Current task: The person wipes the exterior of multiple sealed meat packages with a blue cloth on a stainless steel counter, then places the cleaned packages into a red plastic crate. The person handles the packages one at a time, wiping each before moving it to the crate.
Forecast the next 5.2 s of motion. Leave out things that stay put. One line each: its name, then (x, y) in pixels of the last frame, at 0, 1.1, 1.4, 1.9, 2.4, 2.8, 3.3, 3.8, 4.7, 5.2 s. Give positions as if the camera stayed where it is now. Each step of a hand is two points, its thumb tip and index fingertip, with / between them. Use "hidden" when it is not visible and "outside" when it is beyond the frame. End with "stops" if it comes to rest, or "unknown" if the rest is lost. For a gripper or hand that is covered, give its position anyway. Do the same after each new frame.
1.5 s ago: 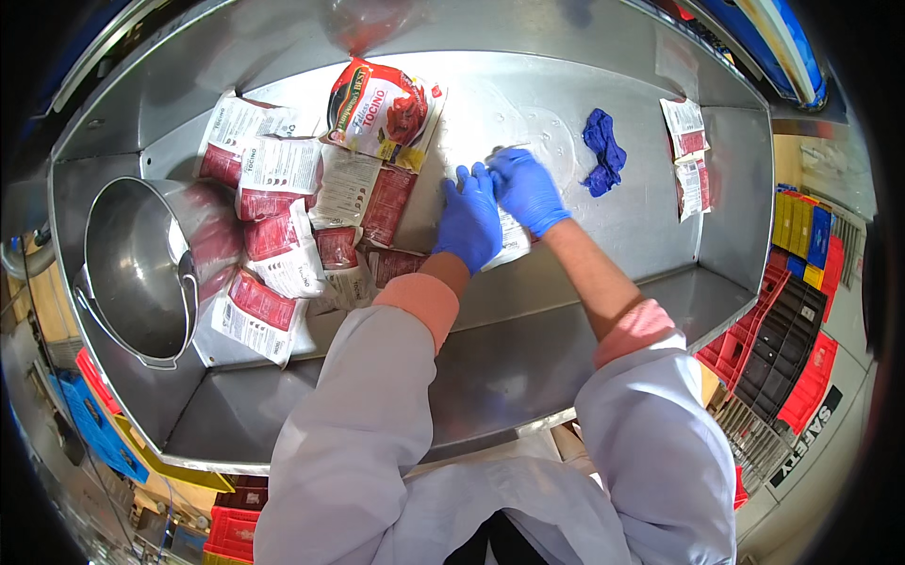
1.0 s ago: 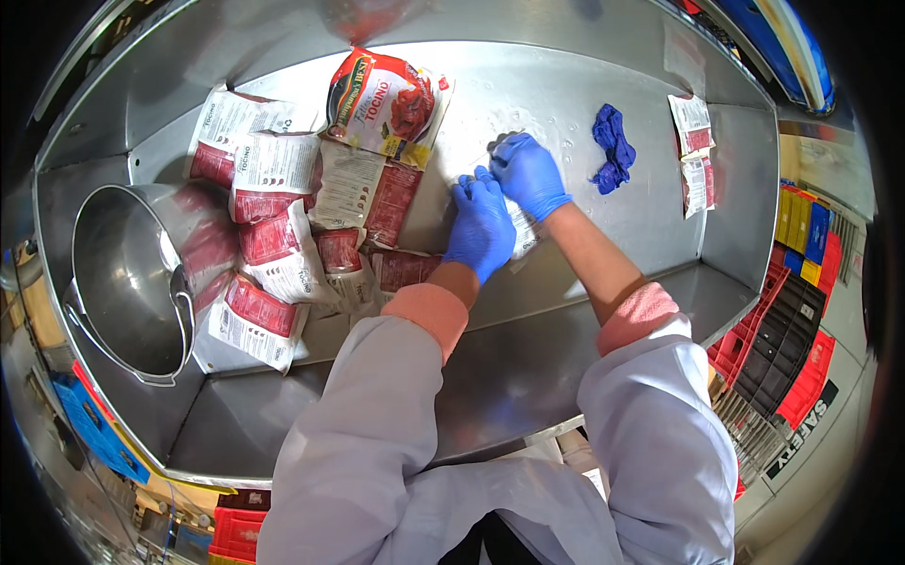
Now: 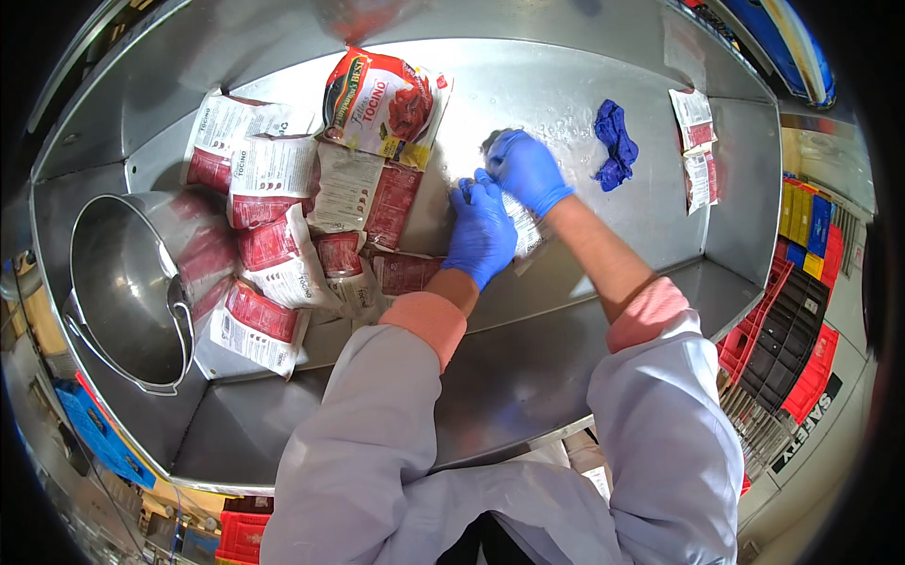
red and white tocino pouch: (516, 216) (507, 208) (527, 205) (510, 204) (518, 206) (534, 202) (459, 251) (468, 273) (434, 270) (434, 270)
red and white tocino pouch: (700, 181) (700, 181) (700, 181) (700, 181) (700, 181) (703, 175) (617, 220) (515, 216) (505, 210) (523, 196)
small dark scrubber: (493, 141) (496, 130) (466, 169) (513, 129) (538, 119) hidden hidden hidden hidden (567, 127)
left hand: (502, 218)/(484, 176) (477, 224)/(468, 191) (472, 228)/(466, 195) (466, 225)/(458, 200) (460, 230)/(453, 205) (549, 232)/(519, 163) (471, 288)/(453, 218) (472, 227)/(472, 182) (492, 216)/(483, 175) (501, 219)/(490, 175)
right hand: (489, 165)/(488, 158) (497, 156)/(496, 150) (491, 167)/(484, 164) (513, 138)/(508, 134) (539, 123)/(535, 127) (683, 168)/(691, 168) (596, 247)/(605, 215) (489, 183)/(486, 157) (507, 182)/(496, 162) (567, 136)/(571, 143)

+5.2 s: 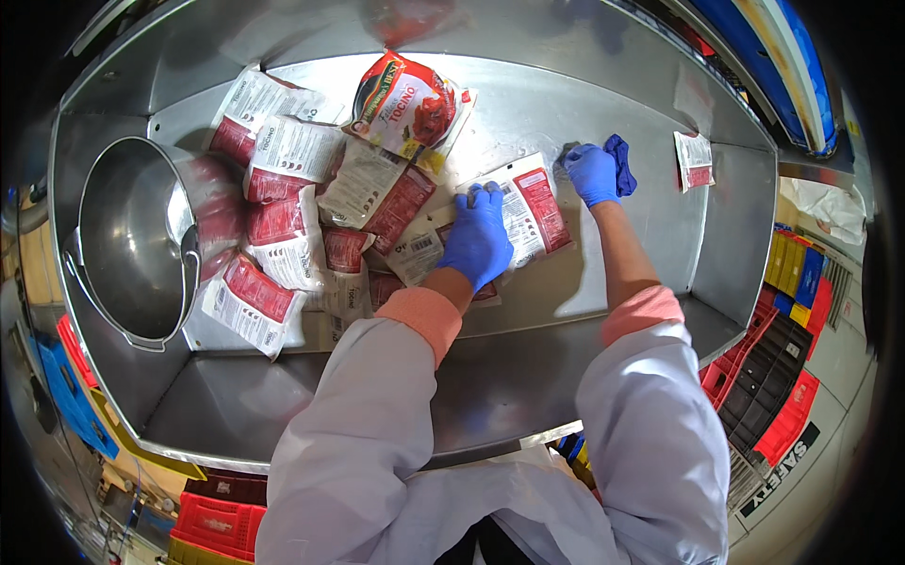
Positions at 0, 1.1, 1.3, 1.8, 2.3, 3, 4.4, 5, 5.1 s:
red and white tocino pouch: (520, 212) (518, 216) (510, 225) (512, 227) (490, 220) (507, 226) (530, 216) (529, 214) (534, 223)
small dark scrubber: (568, 154) (539, 146) (498, 161) (494, 161) (493, 163) (488, 167) (560, 153) (554, 144) (521, 157)
left hand: (497, 232)/(491, 190) (489, 236)/(488, 202) (487, 235)/(484, 203) (494, 237)/(486, 196) (465, 244)/(448, 203) (475, 241)/(464, 204) (527, 237)/(505, 192) (528, 237)/(501, 185) (535, 239)/(509, 189)
right hand: (567, 162)/(570, 169) (531, 156)/(529, 159) (506, 164)/(507, 163) (492, 174)/(491, 170) (491, 181)/(488, 180) (482, 181)/(479, 176) (552, 157)/(556, 162) (557, 158)/(556, 158) (516, 175)/(515, 170)

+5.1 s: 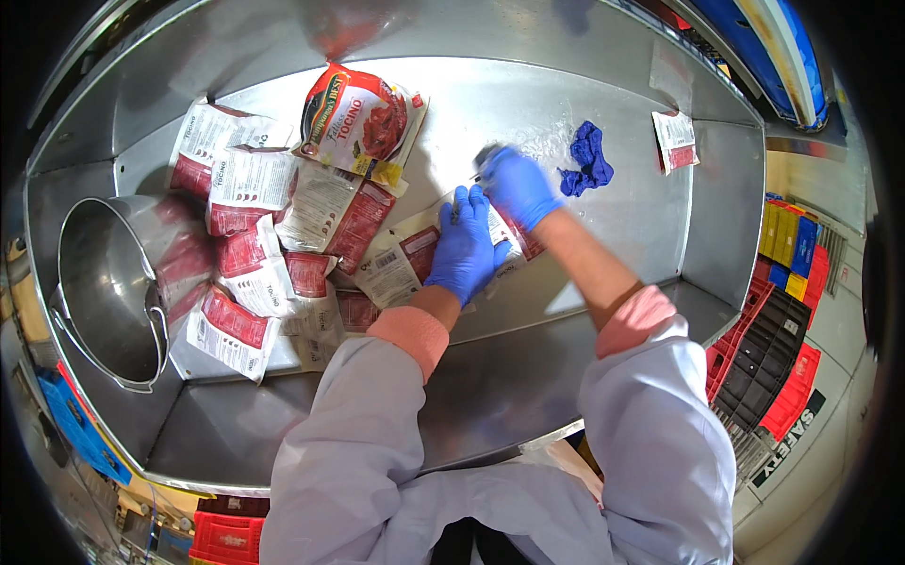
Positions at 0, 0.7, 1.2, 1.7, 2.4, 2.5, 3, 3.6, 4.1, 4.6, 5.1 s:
red and white tocino pouch: (503, 226) (498, 223) (496, 239) (496, 234) (482, 235) (486, 228) (481, 227) (482, 222) (486, 228) (490, 220) (493, 235)
small dark scrubber: (488, 155) (510, 150) (474, 172) (483, 160) (460, 185) (499, 156) (495, 157) (512, 151) (456, 189) (453, 188) (489, 176)
left hand: (508, 240)/(477, 190) (498, 245)/(470, 202) (499, 243)/(472, 200) (500, 243)/(474, 200) (466, 258)/(447, 210) (459, 260)/(441, 212) (462, 261)/(444, 211) (461, 263)/(440, 213) (456, 281)/(440, 229) (456, 277)/(446, 230) (466, 274)/(459, 239)
right hand: (484, 174)/(483, 169) (505, 161)/(502, 158) (485, 182)/(486, 179) (479, 172)/(480, 175) (471, 203)/(472, 200) (479, 184)/(478, 176) (487, 179)/(487, 176) (514, 174)/(516, 168) (461, 208)/(457, 205) (454, 212)/(454, 209) (480, 199)/(479, 196)

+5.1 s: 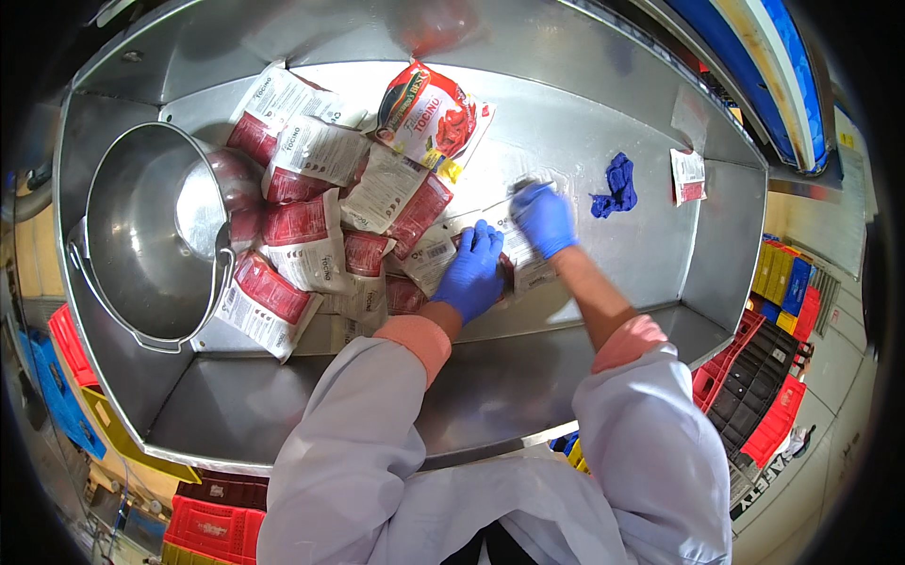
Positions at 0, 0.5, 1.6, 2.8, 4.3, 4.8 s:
red and white tocino pouch: (526, 240) (542, 243) (552, 234) (539, 236) (686, 309) (668, 295)
small dark scrubber: (525, 188) (529, 187) (572, 179) (540, 185) hidden hidden
left hand: (498, 273)/(495, 241) (502, 256)/(504, 217) (527, 253)/(514, 209) (524, 257)/(509, 213) (698, 270)/(689, 269) (671, 273)/(661, 275)
right hand: (514, 208)/(513, 205) (523, 197)/(523, 194) (557, 190)/(556, 189) (557, 194)/(554, 186) (700, 324)/(696, 287) (693, 266)/(687, 262)

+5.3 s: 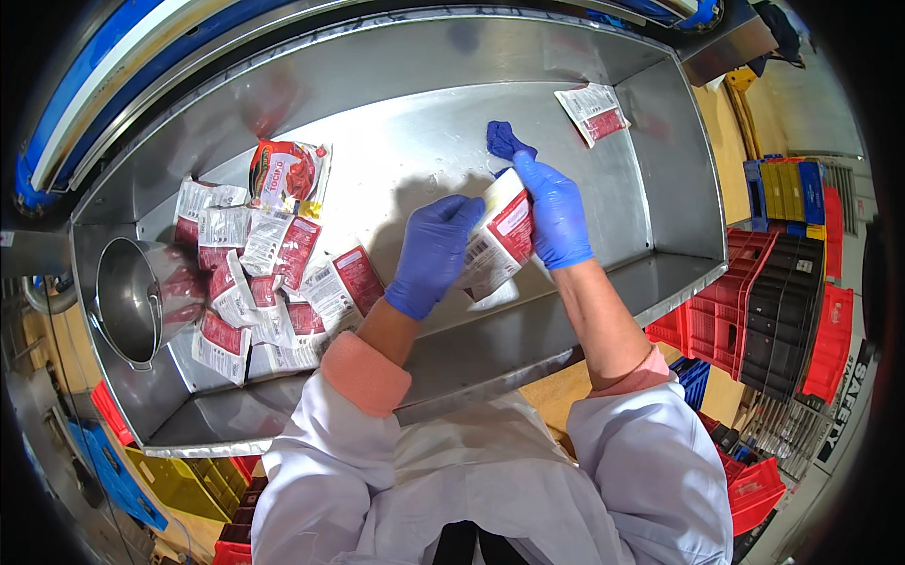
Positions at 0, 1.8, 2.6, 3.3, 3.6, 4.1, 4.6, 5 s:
red and white tocino pouch: (496, 236) (482, 216) (442, 224) (450, 227) (454, 236) (464, 243) (463, 240) (459, 226)
blue cloth: (506, 143) (506, 143) (495, 138) (443, 167) (461, 183) (467, 194) (465, 194) (460, 164)
left hand: (479, 204)/(485, 217) (466, 216)/(461, 211) (407, 222)/(401, 220) (456, 239)/(428, 207) (458, 242)/(430, 212) stops
right hand: (526, 154)/(514, 180) (498, 190)/(498, 188) (479, 160)/(481, 149) (434, 189)/(433, 186) (437, 209)/(436, 200) (437, 207)/(438, 201) (435, 204)/(435, 200) (456, 175)/(455, 173)

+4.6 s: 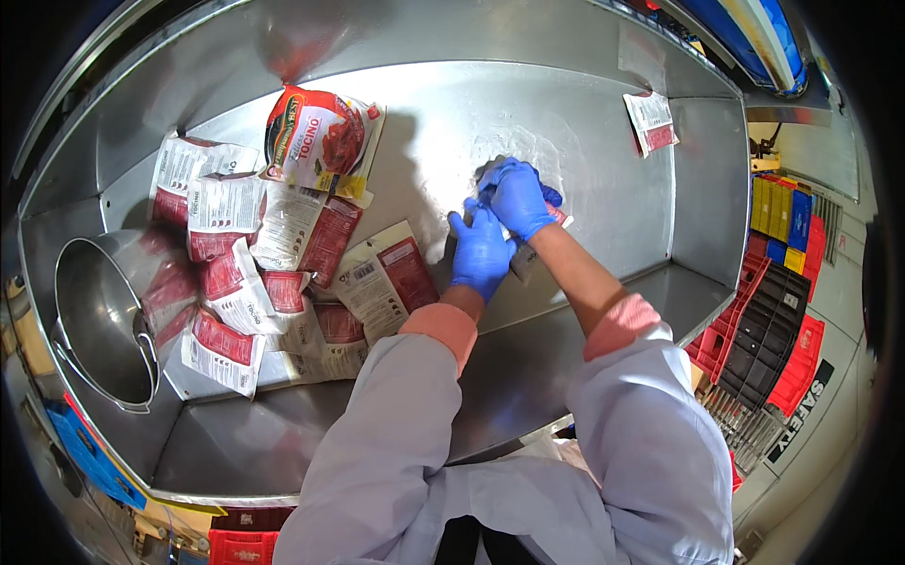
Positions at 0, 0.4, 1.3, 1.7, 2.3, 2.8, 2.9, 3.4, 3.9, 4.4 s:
red and white tocino pouch: (520, 237) (520, 222) (517, 216) (505, 237) (511, 228) (511, 231) (512, 226) (511, 231) (511, 226) (534, 165)
blue cloth: (523, 184) (521, 148) (524, 199) (507, 189) (495, 200) (550, 178) (495, 208) (559, 176) (594, 171) (617, 184)
left hand: (514, 239)/(488, 203) (518, 240)/(490, 202) (477, 271)/(466, 229) (475, 279)/(474, 241) (472, 272)/(466, 238) (477, 276)/(471, 240) (475, 275)/(469, 239) (477, 276)/(471, 241) (472, 239)/(455, 217) (497, 208)/(499, 203)
right hand: (491, 189)/(492, 185) (520, 162)/(518, 160) (481, 209)/(475, 202) (495, 194)/(497, 184) (489, 200)/(490, 195) (506, 190)/(509, 181) (489, 206)/(491, 199) (516, 180)/(513, 174) (541, 200)/(555, 176) (547, 177)/(545, 160)

